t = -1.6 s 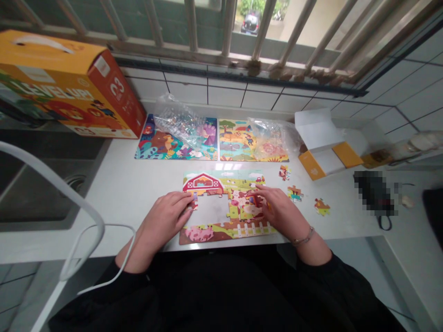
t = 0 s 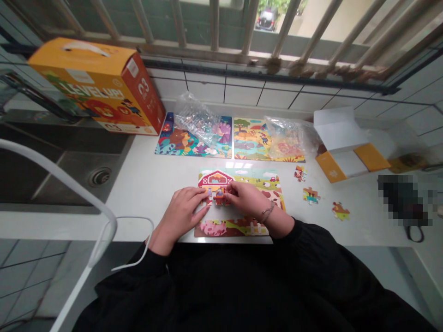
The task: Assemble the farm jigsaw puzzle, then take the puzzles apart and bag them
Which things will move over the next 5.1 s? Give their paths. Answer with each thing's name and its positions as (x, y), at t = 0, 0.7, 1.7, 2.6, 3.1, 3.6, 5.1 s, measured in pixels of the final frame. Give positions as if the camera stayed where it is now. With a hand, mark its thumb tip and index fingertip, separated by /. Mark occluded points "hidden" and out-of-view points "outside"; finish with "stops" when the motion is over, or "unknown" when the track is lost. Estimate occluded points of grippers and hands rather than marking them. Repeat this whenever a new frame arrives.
farmer's head puzzle piece: (300, 173) (300, 173) (300, 173) (300, 173) (300, 173) (300, 173) (297, 184)
left hand: (208, 206)/(210, 196) (208, 207)/(214, 198) (206, 205)/(213, 198) (194, 202)/(206, 195) (197, 204)/(207, 198) stops
right hand: (225, 194)/(229, 198) (219, 195)/(223, 190) (264, 219)/(260, 210) (209, 219)/(209, 217) (210, 220)/(208, 218) (249, 188)/(245, 183) (302, 175)/(304, 179)

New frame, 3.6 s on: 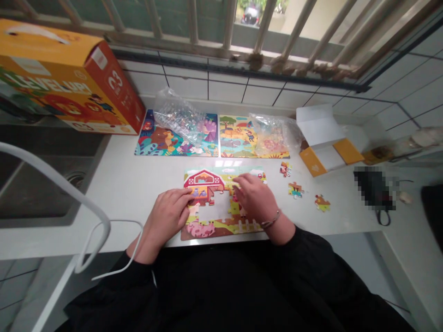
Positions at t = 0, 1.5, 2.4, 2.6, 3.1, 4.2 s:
farmer's head puzzle piece: (285, 170) (282, 180) (217, 195) stops
right hand: (236, 187)/(232, 182) (286, 172)/(289, 175) (228, 193)/(228, 193) (217, 203)/(216, 197) (222, 203)/(215, 199) (262, 191)/(258, 183)

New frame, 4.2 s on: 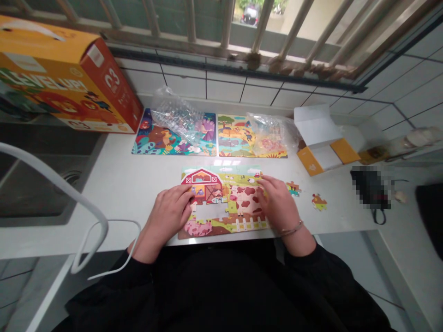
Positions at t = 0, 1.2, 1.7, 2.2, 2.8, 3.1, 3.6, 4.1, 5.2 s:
teal overalls puzzle piece: (293, 189) (293, 189) (293, 189) (293, 189) (293, 189) (293, 189) (287, 191) (243, 201) (216, 206)
right hand: (259, 190)/(255, 183) (378, 175)/(376, 169) unknown

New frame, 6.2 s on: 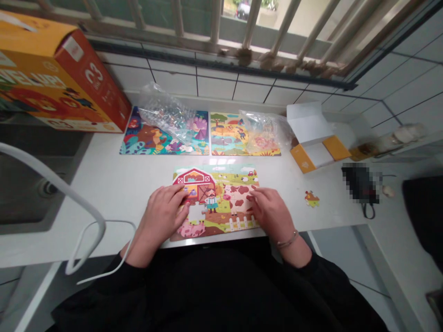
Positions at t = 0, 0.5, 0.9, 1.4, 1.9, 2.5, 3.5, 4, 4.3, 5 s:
yellow-green and brown puzzle piece: (311, 198) (312, 196) (309, 197) (303, 197) (269, 196) (227, 201) (200, 212) stops
left hand: (187, 204)/(189, 196) (193, 202)/(196, 196) (198, 201)/(202, 196) (203, 202)/(206, 198) (203, 202)/(206, 198) (197, 202)/(205, 199) (197, 220)/(199, 209) (198, 221)/(197, 218) (197, 222)/(197, 220) (196, 221)/(196, 221)
right hand: (253, 201)/(249, 195) (307, 199)/(314, 191) (304, 199)/(311, 190) (299, 199)/(303, 193) (271, 195)/(270, 185) (232, 200)/(229, 196) (210, 207)/(205, 202) (206, 219)/(202, 215) (206, 221)/(202, 215) (207, 223)/(199, 210)

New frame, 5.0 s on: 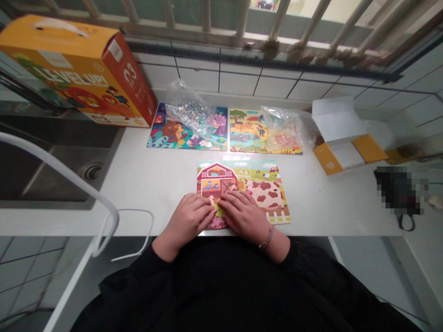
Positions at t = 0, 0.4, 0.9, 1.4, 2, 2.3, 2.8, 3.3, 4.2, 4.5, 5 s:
yellow-green and brown puzzle piece: (217, 207) hidden hidden hidden (220, 197) stops
left hand: (213, 212)/(214, 213) (219, 205)/(223, 190) (230, 201)/(230, 180) (238, 193)/(233, 173) (218, 217)/(215, 195) (210, 222)/(212, 208) stops
right hand: (223, 216)/(216, 202) (223, 212)/(219, 189) (241, 194)/(245, 174) (244, 190)/(248, 171) (271, 204)/(271, 187) (277, 207)/(275, 196) (279, 207)/(277, 201) stops

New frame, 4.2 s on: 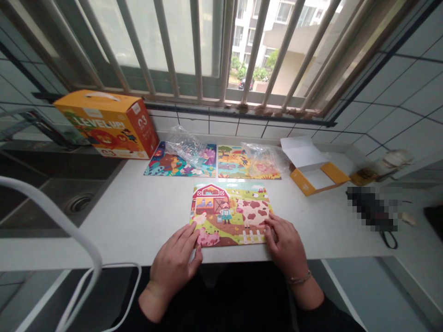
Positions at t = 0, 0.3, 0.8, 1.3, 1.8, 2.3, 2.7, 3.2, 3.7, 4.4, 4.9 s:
right hand: (267, 230)/(265, 222) (267, 230)/(264, 222) (267, 229)/(265, 222) (268, 229)/(265, 223) (263, 230)/(260, 217) (216, 209)/(213, 194) (216, 198)/(213, 188) (218, 196)/(216, 187) (218, 194)/(218, 184) stops

